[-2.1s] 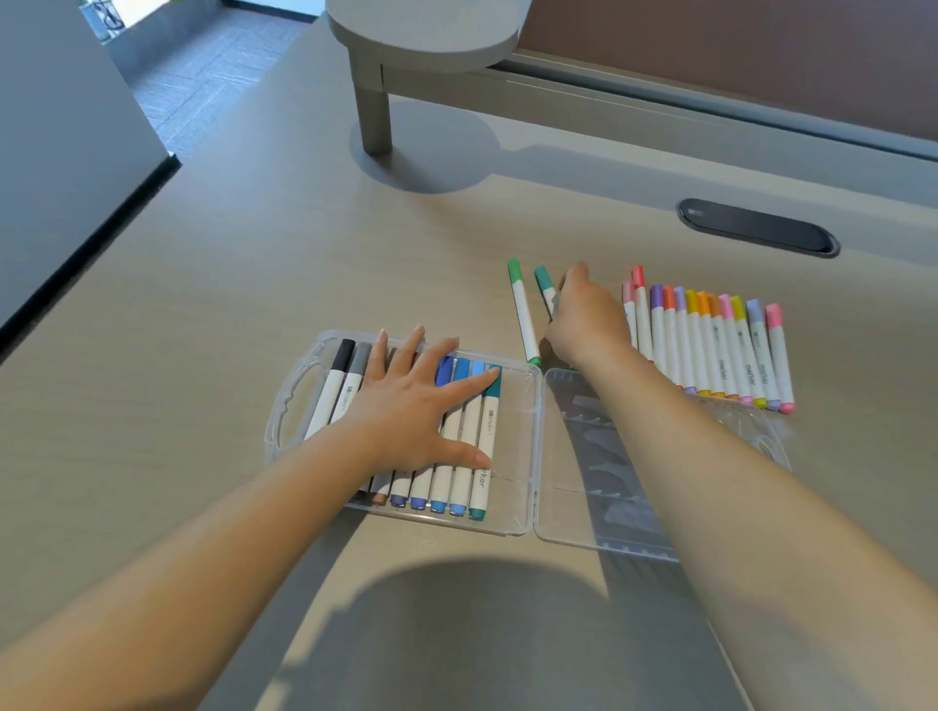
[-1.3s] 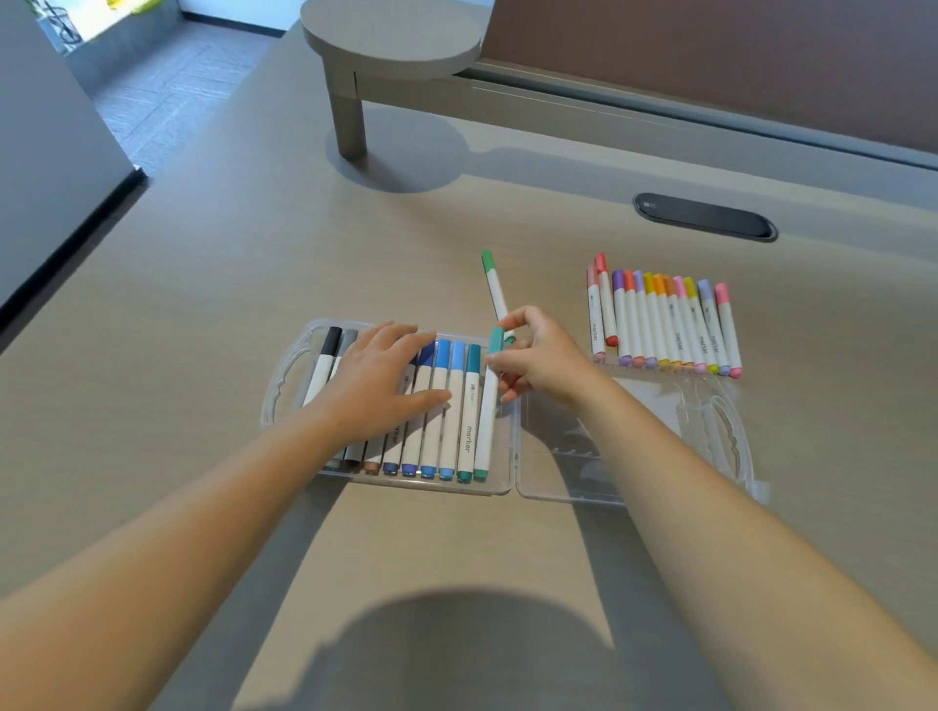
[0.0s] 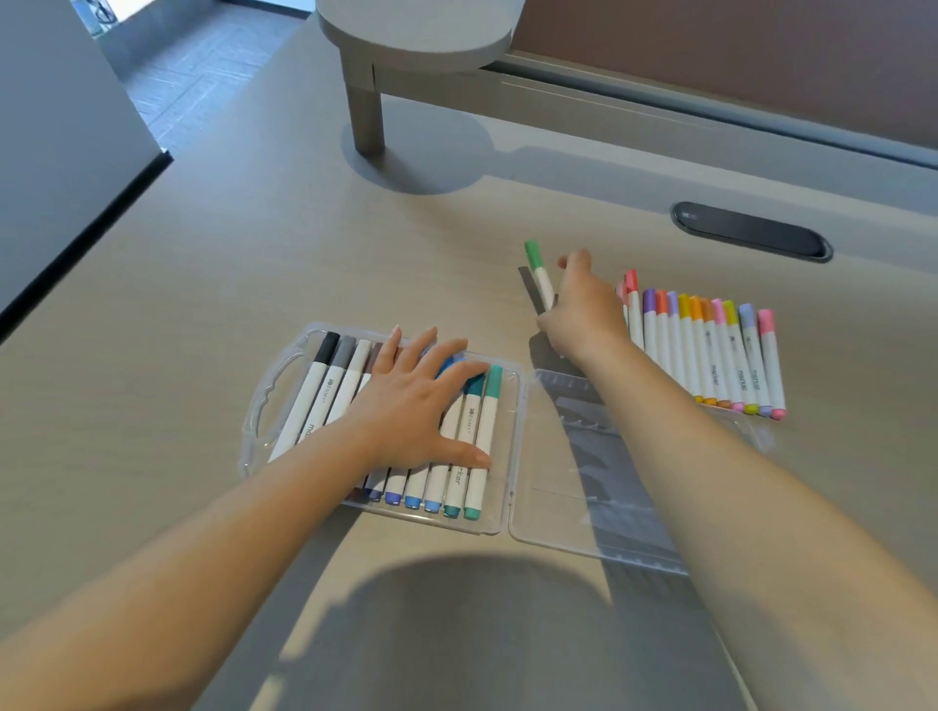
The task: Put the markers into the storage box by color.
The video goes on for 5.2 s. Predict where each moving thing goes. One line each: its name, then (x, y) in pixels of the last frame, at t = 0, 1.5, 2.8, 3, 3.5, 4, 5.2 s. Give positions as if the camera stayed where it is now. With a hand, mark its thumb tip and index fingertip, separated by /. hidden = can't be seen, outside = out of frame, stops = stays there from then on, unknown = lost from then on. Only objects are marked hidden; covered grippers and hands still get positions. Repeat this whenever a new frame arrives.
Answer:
bright green marker: (544, 284) (561, 487) stops
red marker: (635, 309) (635, 309) (643, 276) (643, 317) (601, 460) (581, 473) (581, 473)
red-orange marker: (664, 334) (664, 334) (664, 334) (664, 334) (664, 334) (664, 334) (662, 310)
left hand: (491, 447)/(492, 347) (510, 452)/(514, 366) (551, 395)/(545, 348) (553, 402)/(547, 353) (547, 429)/(541, 375) (583, 462)/(586, 387) (566, 424)/(557, 361)
right hand: (546, 311)/(557, 259) (604, 384)/(587, 362) (636, 308)/(662, 251) (625, 335)/(676, 234) (588, 404)/(607, 380) (631, 388)/(627, 375) (664, 345)/(677, 300)

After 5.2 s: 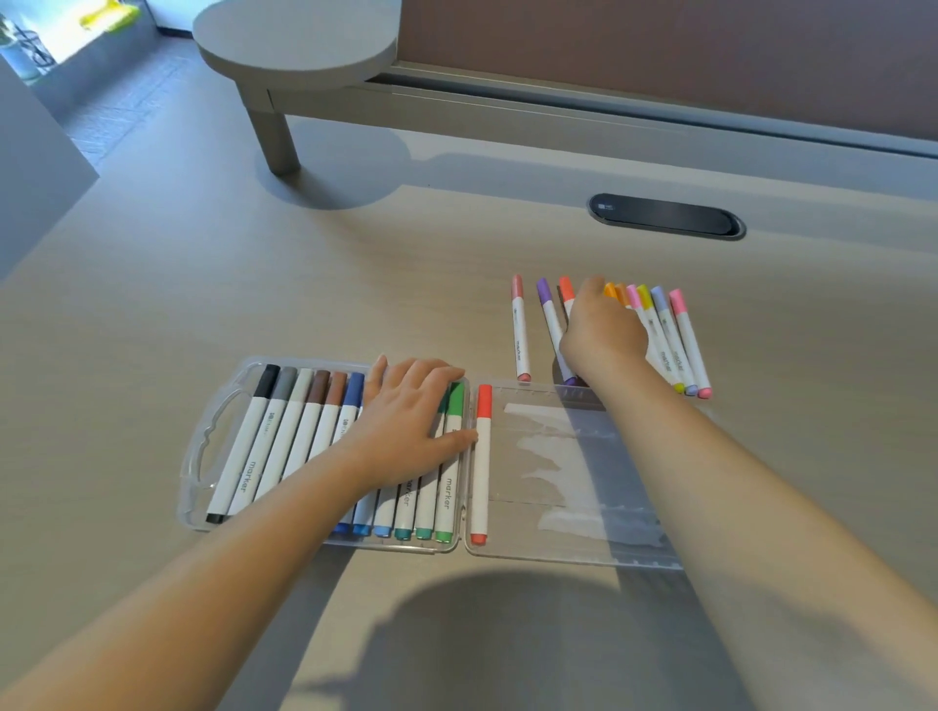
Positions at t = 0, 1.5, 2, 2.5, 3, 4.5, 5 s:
red-orange marker: (569, 301) (534, 501) stops
ochre orange marker: (621, 296) (621, 296) (621, 296) (618, 314) (597, 360) (549, 501) (549, 501)
bright orange marker: (611, 292) (611, 292) (611, 292) (611, 292) (611, 292) (610, 322) (651, 319)
left hand: (478, 421)/(470, 360) (516, 475)/(519, 386) (532, 416)/(512, 360) (506, 392)/(504, 364) (505, 412)/(503, 369) (546, 468)/(546, 380) (528, 430)/(516, 365)
right hand: (576, 334)/(587, 289) (596, 383)/(579, 377) (663, 336)/(650, 327) (638, 335)/(640, 287) (580, 363)/(596, 278) (616, 340)/(614, 327) (622, 336)/(673, 225)

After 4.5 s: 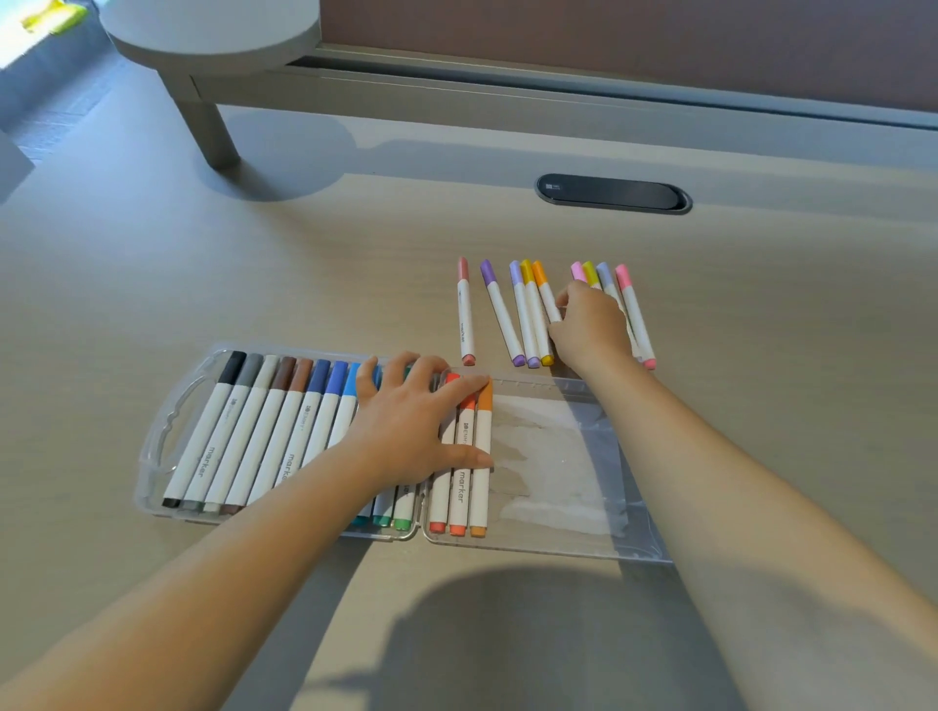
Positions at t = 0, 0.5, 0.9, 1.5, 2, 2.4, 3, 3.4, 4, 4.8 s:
bright orange marker: (550, 299) (574, 290) (510, 423) (468, 458) stops
golden yellow marker: (536, 312) (536, 312) (536, 312) (536, 312) (536, 312) (529, 294) (524, 355) (479, 455) stops
left hand: (491, 447)/(490, 361) (470, 411)/(459, 347) (459, 413)/(455, 361) (478, 425)/(480, 364) (507, 445)/(504, 369) (482, 440)/(484, 358) (462, 412)/(453, 343) (446, 415)/(443, 353) (493, 442)/(494, 368) (505, 428)/(496, 352)
right hand: (562, 318)/(560, 305) (561, 312)/(602, 197) (510, 379)/(508, 335) (539, 371)/(530, 347) (556, 325)/(550, 317) (546, 329)/(551, 284) (521, 363)/(536, 269) (479, 400)/(484, 358) (573, 365)/(562, 349) (601, 339)/(603, 281)

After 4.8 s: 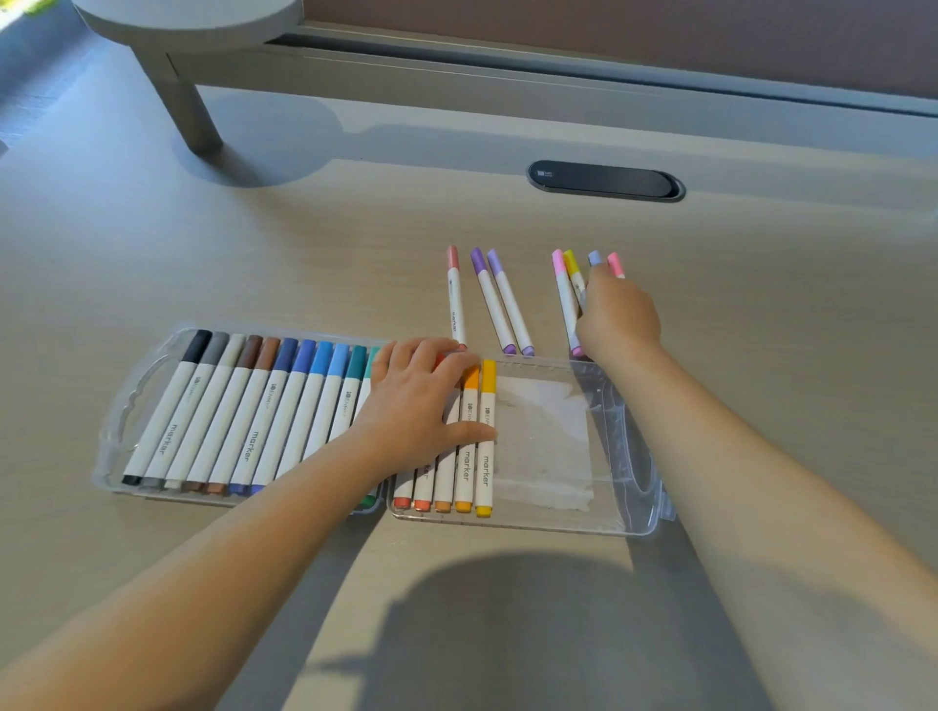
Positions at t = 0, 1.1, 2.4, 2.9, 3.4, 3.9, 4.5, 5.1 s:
lemon yellow marker: (577, 281) (508, 448) (483, 448) stops
dusty salmon marker: (456, 296) (456, 296) (456, 296) (456, 296) (456, 296) (457, 287) (516, 375) (524, 441)
left hand: (495, 418)/(486, 342) (456, 410)/(450, 356) (479, 414)/(472, 347) (424, 340)/(423, 317) (454, 328)/(444, 306) (453, 315)/(430, 323) (456, 393)/(447, 332) (483, 433)/(481, 348)
right hand: (593, 328)/(595, 269) (497, 389)/(499, 349) (569, 339)/(556, 347) (525, 293)/(518, 294) (590, 297)/(578, 304) (572, 285)/(565, 283) (516, 316)/(516, 305) (537, 339)/(535, 323)

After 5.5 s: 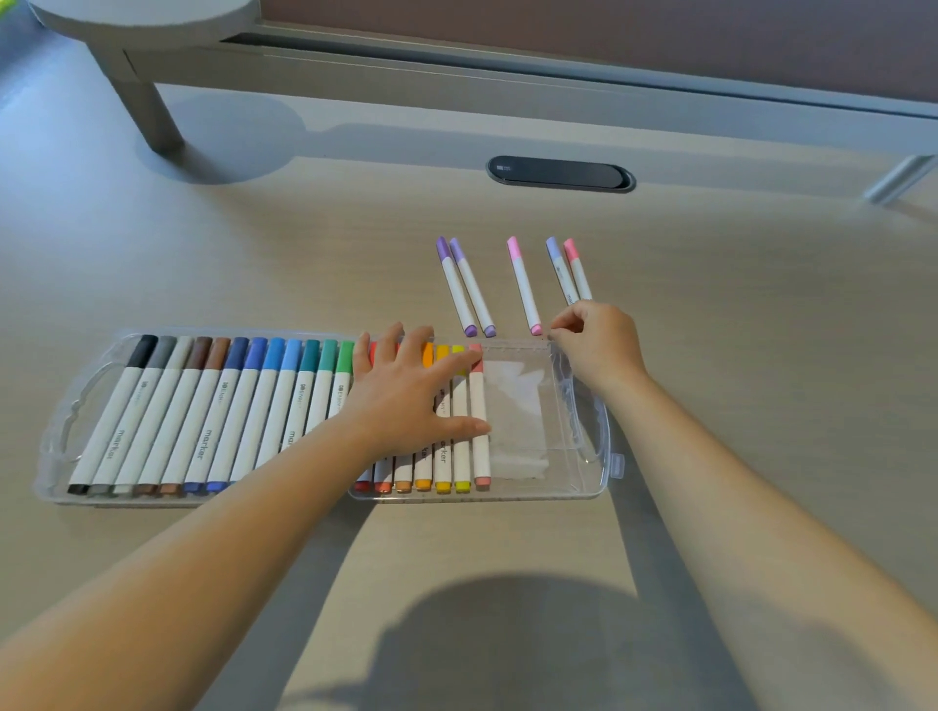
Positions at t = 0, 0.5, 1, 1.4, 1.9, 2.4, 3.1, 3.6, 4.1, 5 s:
bright coral pink marker: (579, 273) (579, 273) (572, 260) (569, 289) (554, 281) (497, 360) (430, 405) stops
light pink marker: (525, 286) (525, 286) (525, 286) (525, 286) (525, 286) (525, 286) (525, 286) (522, 282) (521, 244) (449, 405)
left hand: (486, 417)/(480, 337) (521, 404)/(513, 326) (511, 398)/(499, 318) (498, 403)/(483, 322) (479, 394)/(470, 324) (418, 361)/(417, 325) (497, 411)/(489, 334) (495, 409)/(488, 331) (458, 402)/(452, 323) (448, 377)/(441, 323)
right hand: (558, 323)/(551, 328) (601, 303)/(594, 288) (587, 289)/(584, 272) (568, 300)/(581, 290) (541, 292)/(558, 231) (487, 358)/(493, 284) (547, 323)/(547, 313) (537, 298)/(527, 287) (522, 272)/(544, 185) (492, 337)/(484, 314)

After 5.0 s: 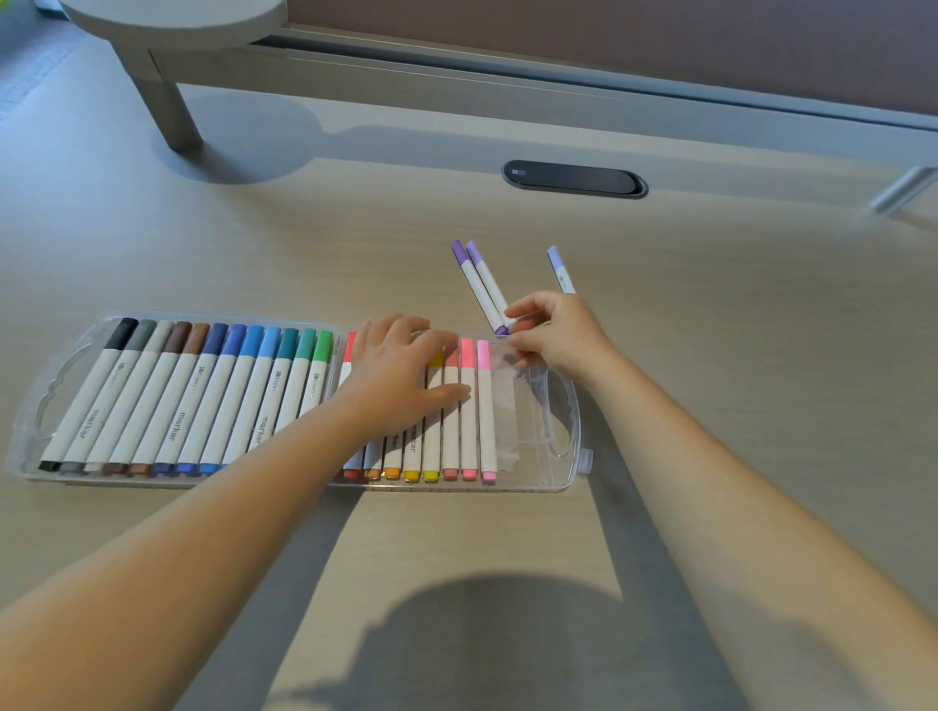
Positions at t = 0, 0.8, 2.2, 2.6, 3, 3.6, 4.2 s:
purple marker: (479, 289) (479, 289) (486, 405) stops
lavender marker: (491, 286) (491, 286) (491, 286) (491, 286) (491, 286) (504, 265) (510, 370)
left hand: (471, 379)/(462, 326) (475, 392)/(468, 323) (430, 377)/(411, 308) (480, 392)/(472, 323) (492, 397)/(481, 321) (490, 393)/(479, 321) (459, 370)/(445, 309)
right hand: (513, 341)/(504, 318) (520, 285)/(508, 282) (482, 366)/(469, 331) (539, 320)/(531, 307) (563, 298)/(553, 286) (531, 290)/(524, 260) (509, 345)/(499, 297)

